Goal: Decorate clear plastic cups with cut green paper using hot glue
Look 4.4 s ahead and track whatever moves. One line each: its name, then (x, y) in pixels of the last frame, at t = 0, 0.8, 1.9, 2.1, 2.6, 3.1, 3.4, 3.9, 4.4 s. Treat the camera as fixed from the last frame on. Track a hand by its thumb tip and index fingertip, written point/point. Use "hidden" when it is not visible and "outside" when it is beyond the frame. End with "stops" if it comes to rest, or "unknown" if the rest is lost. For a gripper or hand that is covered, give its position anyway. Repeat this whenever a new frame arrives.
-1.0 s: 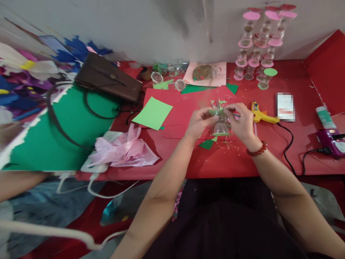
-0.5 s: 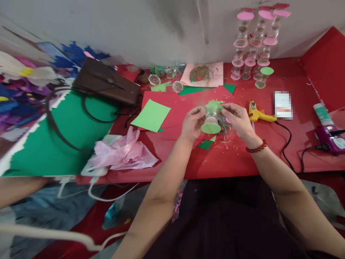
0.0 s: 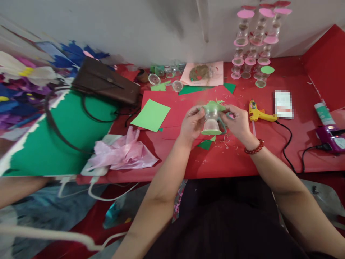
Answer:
clear plastic cup hourglass with green paper ends: (212, 119) (210, 118) (216, 120) (214, 115) (219, 113) (216, 114) stops
left hand: (206, 108)/(202, 111) (205, 112)/(207, 112) (211, 109)/(216, 108) (211, 111)/(210, 103) (215, 115)/(211, 101) (216, 110)/(208, 121) (214, 109)/(208, 122) (212, 107)/(204, 120) (214, 109)/(205, 121)
right hand: (220, 114)/(217, 115) (222, 110)/(218, 103) (225, 108)/(220, 111) (225, 106)/(224, 105) (221, 104)/(229, 113) (220, 108)/(228, 116) stops

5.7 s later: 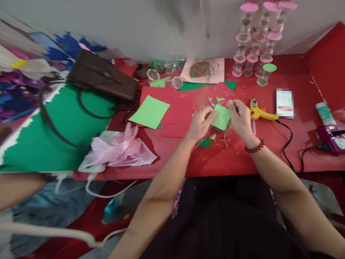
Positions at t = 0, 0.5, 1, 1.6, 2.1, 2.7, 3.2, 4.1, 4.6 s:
clear plastic cup hourglass with green paper ends: (220, 117) (221, 119) (221, 117) (216, 113) (218, 113) (217, 113) (216, 112) (222, 110) (222, 107)
left hand: (220, 110)/(210, 120) (220, 110)/(210, 120) (218, 109)/(209, 119) (213, 105)/(206, 116) (215, 108)/(207, 119) (211, 107)/(205, 119) (210, 105)/(206, 112) (217, 102)/(211, 108) (218, 104)/(216, 105)
right hand: (228, 100)/(230, 112) (228, 101)/(230, 113) (229, 100)/(232, 112) (220, 103)/(226, 109) (217, 108)/(225, 112) (217, 108)/(224, 113) (216, 109)/(224, 113) (223, 102)/(230, 106) (228, 105)/(230, 105)

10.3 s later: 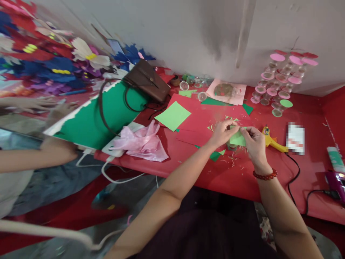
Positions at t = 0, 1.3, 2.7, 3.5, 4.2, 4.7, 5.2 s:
clear plastic cup hourglass with green paper ends: (238, 137) (239, 137) (235, 139) (240, 135) (237, 129) (238, 131) (233, 124)
left hand: (239, 127)/(236, 132) (217, 118)/(220, 112) (230, 129)/(234, 133) (217, 119)/(221, 114) (235, 125)/(233, 125) (239, 127)/(237, 127) (231, 121)/(229, 122)
right hand: (240, 128)/(240, 132) (244, 127)/(243, 132) (237, 131)/(238, 137) (244, 127)/(243, 132) (242, 126)/(245, 129) (244, 126)/(246, 129) (255, 122)/(253, 130)

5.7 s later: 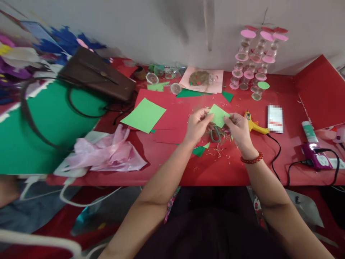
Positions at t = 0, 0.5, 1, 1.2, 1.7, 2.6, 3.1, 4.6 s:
clear plastic cup hourglass with green paper ends: (218, 117) (215, 117) (216, 123) (214, 127) (216, 128) (218, 126) (217, 125) (214, 123)
left hand: (215, 113)/(213, 115) (211, 112)/(209, 108) (216, 116)/(218, 113) (211, 112)/(216, 114) (214, 115)/(217, 115) (212, 113)/(213, 112) (211, 112)/(212, 111) (217, 122)/(221, 109)
right hand: (221, 115)/(224, 120) (220, 121)/(220, 109) (216, 122)/(217, 112) (218, 120)/(215, 115) (228, 116)/(226, 118) (229, 115)/(228, 114) (236, 111)/(232, 113) (226, 116)/(221, 114)

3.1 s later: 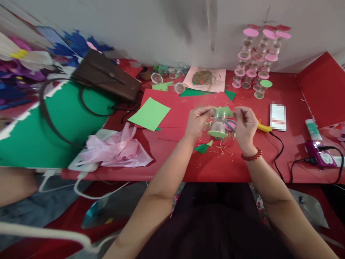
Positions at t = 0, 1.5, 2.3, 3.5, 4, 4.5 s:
clear plastic cup hourglass with green paper ends: (220, 123) (217, 121) (211, 112) (213, 118) (217, 116) (223, 109)
left hand: (215, 110)/(215, 109) (220, 120)/(224, 107) (210, 108)/(207, 105) (213, 109)/(211, 115) unknown
right hand: (238, 109)/(235, 111) (228, 114)/(224, 112) (238, 108)/(236, 115) (226, 115)/(224, 112) (226, 112)/(226, 115) (226, 112)/(231, 118)

